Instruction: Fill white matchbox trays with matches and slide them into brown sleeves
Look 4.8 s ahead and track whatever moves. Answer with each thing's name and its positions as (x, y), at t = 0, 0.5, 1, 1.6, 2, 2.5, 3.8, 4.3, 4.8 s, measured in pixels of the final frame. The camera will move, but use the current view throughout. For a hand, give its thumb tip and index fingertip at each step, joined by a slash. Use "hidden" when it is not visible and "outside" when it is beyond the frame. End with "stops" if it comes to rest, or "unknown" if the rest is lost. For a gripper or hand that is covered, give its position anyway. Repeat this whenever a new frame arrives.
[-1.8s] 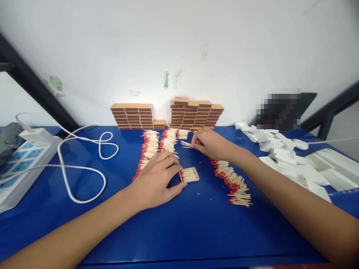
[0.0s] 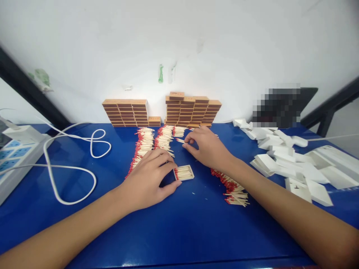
red-tipped match: (181, 141) (181, 141) (182, 143) (183, 170) hidden hidden hidden hidden hidden
red-tipped match: hidden hidden hidden (184, 143) (184, 143) (184, 143) (183, 143) (185, 153) (183, 169)
right hand: (185, 145)/(187, 145) (185, 142)/(186, 144) (186, 142)/(187, 142) (184, 172)/(184, 167) (182, 168)/(183, 167) (182, 166)/(183, 167) (186, 146)/(184, 143) (188, 150)/(192, 153) (186, 168)/(187, 171)

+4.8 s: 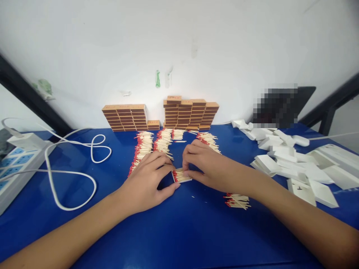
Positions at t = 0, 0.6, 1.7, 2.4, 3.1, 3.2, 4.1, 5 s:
white matchbox tray with matches: (182, 176) (182, 176) (182, 172) (166, 146) (166, 149) (167, 149) (171, 153) (170, 154)
brown matchbox sleeve: (174, 98) (174, 98) (174, 98) (186, 121) (186, 141) (186, 141) (187, 144) (178, 150)
left hand: (178, 182)/(178, 173) (179, 183)/(179, 173) (179, 179)/(178, 170) (164, 154)/(160, 146) (166, 155)/(160, 148) (166, 157)/(160, 148) (170, 163)/(167, 151) (172, 164)/(169, 148)
right hand: (185, 170)/(186, 174) (186, 170)/(184, 174) (198, 88)/(203, 97) (188, 111)/(199, 125) (188, 135)/(198, 148) (187, 136)/(197, 149) (191, 135)/(194, 146) (185, 143)/(181, 140)

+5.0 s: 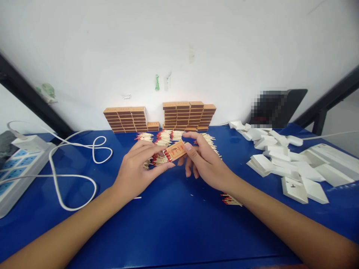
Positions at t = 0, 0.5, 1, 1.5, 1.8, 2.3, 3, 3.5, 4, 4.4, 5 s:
brown matchbox sleeve: (177, 151) (177, 153) (177, 153) (179, 150) (178, 152) (178, 150) (174, 164) (167, 146) (151, 124) (150, 122) (152, 121)
left hand: (172, 164)/(168, 149) (171, 163)/(168, 151) (170, 162)/(170, 150) (167, 160)/(170, 149) (166, 158)/(168, 153) (167, 157)/(167, 147) (179, 177)/(175, 154) (161, 155)/(159, 140) (137, 135)/(133, 129) (139, 137)/(138, 131) (175, 176)/(180, 172)
right hand: (184, 144)/(179, 141) (181, 144)/(178, 146) (180, 144)/(183, 156) (182, 142)/(184, 153) (182, 144)/(183, 155) (182, 143)/(183, 143) (175, 156)/(163, 148) (169, 153)/(169, 143) (155, 127)/(158, 124) (153, 125)/(154, 121) (241, 131)/(245, 134)

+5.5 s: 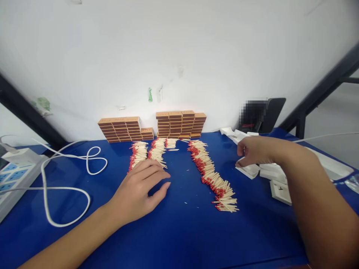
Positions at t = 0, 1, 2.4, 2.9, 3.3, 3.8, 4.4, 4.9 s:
white matchbox tray: (249, 169) (170, 195) (169, 187) (167, 181) (167, 181) (168, 183) (167, 182) (170, 185)
red-tipped match: hidden hidden (182, 146) (170, 183) (171, 184) (170, 186) hidden hidden
left hand: (167, 183)/(173, 178) (175, 202)/(172, 184) (169, 196)/(166, 186) (168, 187)/(166, 179) (169, 188)/(167, 179) (169, 189)/(167, 181) (169, 189)/(168, 179) (172, 193)/(168, 184)
right hand: (240, 164)/(243, 158) (188, 141)/(189, 143) (185, 146)/(188, 150) (177, 178)/(178, 182) (180, 178)/(179, 181) (176, 186)/(182, 188) (177, 184)/(175, 190) (184, 143)/(186, 146)

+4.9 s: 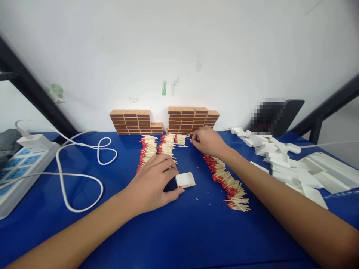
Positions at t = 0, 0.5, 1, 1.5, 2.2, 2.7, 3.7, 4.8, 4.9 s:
white matchbox tray: (185, 180) (185, 181) (185, 180) (180, 170) (182, 172) (183, 174) (183, 174) (181, 171) (180, 169)
left hand: (183, 188)/(180, 178) (183, 188)/(179, 177) (183, 188)/(179, 177) (179, 177)/(177, 169) (181, 177)/(178, 169) (182, 179)/(179, 171) (182, 180)/(179, 171) (180, 176)/(177, 168) (180, 175)/(176, 167)
right hand: (193, 139)/(195, 143) (185, 146)/(188, 148) (184, 146)/(186, 147) (186, 146)/(188, 151) (187, 147)/(189, 149) (184, 143)/(186, 147) (185, 148)/(189, 149) (187, 147)/(191, 150) (187, 149)/(191, 153)

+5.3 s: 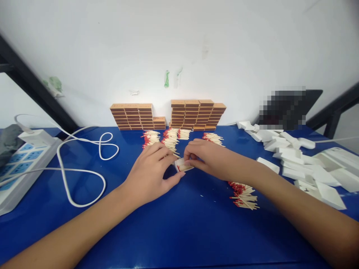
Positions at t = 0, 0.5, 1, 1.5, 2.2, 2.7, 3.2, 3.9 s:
white matchbox tray: (184, 164) (187, 171) (185, 167) (184, 164) (183, 164) (184, 167) (188, 172) (186, 171)
red-tipped match: hidden hidden (183, 142) (184, 145) (183, 164) hidden hidden hidden
small bunch of matches: hidden hidden hidden hidden hidden (184, 135) (184, 135) (194, 150)
left hand: (183, 170)/(180, 163) (186, 176)/(183, 167) (185, 173)/(181, 165) (183, 169)/(180, 161) (184, 169)/(179, 162) (184, 172)/(181, 164) (187, 180)/(182, 170) (186, 178)/(182, 167)
right hand: (187, 160)/(188, 165) (188, 142)/(187, 141) (189, 141)/(190, 144) (188, 143)/(190, 146) (186, 162)/(187, 163) (186, 160)/(191, 162) (185, 137)/(187, 139) (197, 151)/(202, 152)

